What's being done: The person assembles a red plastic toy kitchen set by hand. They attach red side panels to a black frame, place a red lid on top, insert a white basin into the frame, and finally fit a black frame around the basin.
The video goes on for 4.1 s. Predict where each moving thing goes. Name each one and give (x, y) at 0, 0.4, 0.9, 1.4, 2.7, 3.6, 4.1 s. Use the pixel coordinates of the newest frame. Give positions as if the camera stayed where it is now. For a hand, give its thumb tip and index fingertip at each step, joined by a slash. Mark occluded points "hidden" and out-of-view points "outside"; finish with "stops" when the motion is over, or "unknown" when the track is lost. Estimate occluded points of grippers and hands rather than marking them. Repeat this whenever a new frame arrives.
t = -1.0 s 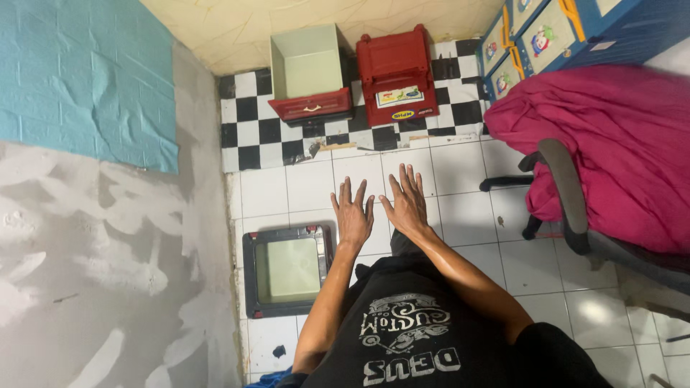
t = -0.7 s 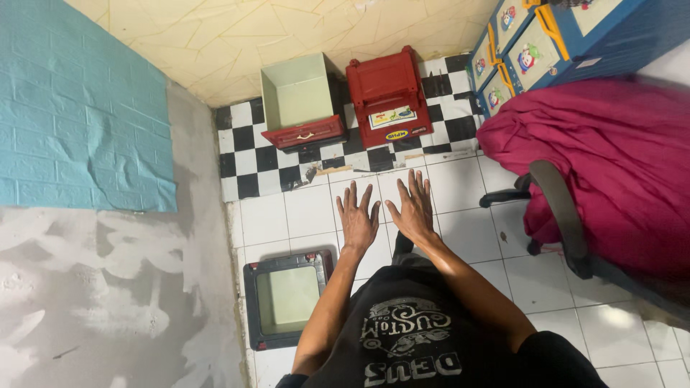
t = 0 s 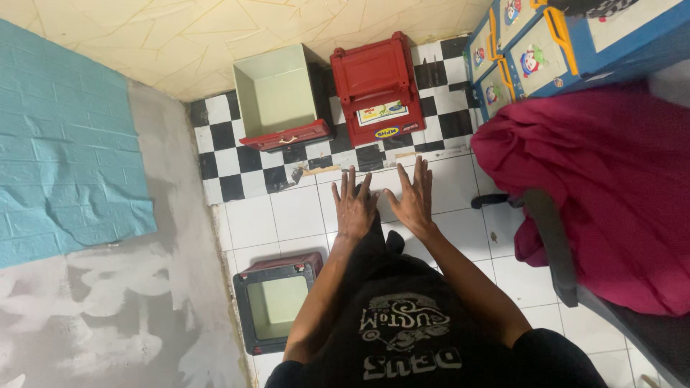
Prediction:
red plastic panel: (373, 70) (373, 70) (373, 70) (373, 70) (369, 72) (371, 35) (383, 14)
left hand: (377, 196)/(369, 173) (370, 132)/(363, 109) (381, 91)/(378, 68) (384, 87)/(380, 70) (373, 88)/(378, 77) (367, 62)/(385, 40) (381, 45)/(399, 21)
right hand: (385, 191)/(400, 165) (376, 139)/(387, 112) (391, 95)/(400, 70) (397, 87)/(410, 67) (403, 75)/(409, 68) (423, 49)/(438, 25) (422, 24)/outside

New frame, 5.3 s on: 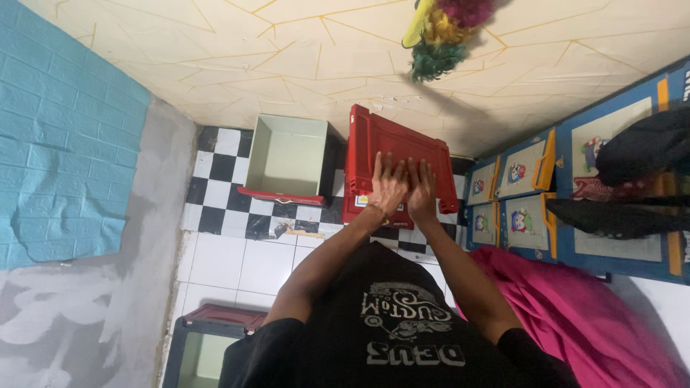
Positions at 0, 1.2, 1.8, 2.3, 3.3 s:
red plastic panel: (397, 160) (340, 168) (316, 185) (295, 212) (228, 363)
left hand: (399, 179)/(405, 163) (346, 191)/(342, 169) (319, 217)/(308, 201) (318, 261)/(298, 241) (265, 369)/(265, 370)
right hand: (410, 182)/(412, 161) (362, 185)/(349, 163) (344, 237)/(331, 231) (329, 249)/(322, 242) (253, 333)/(232, 301)

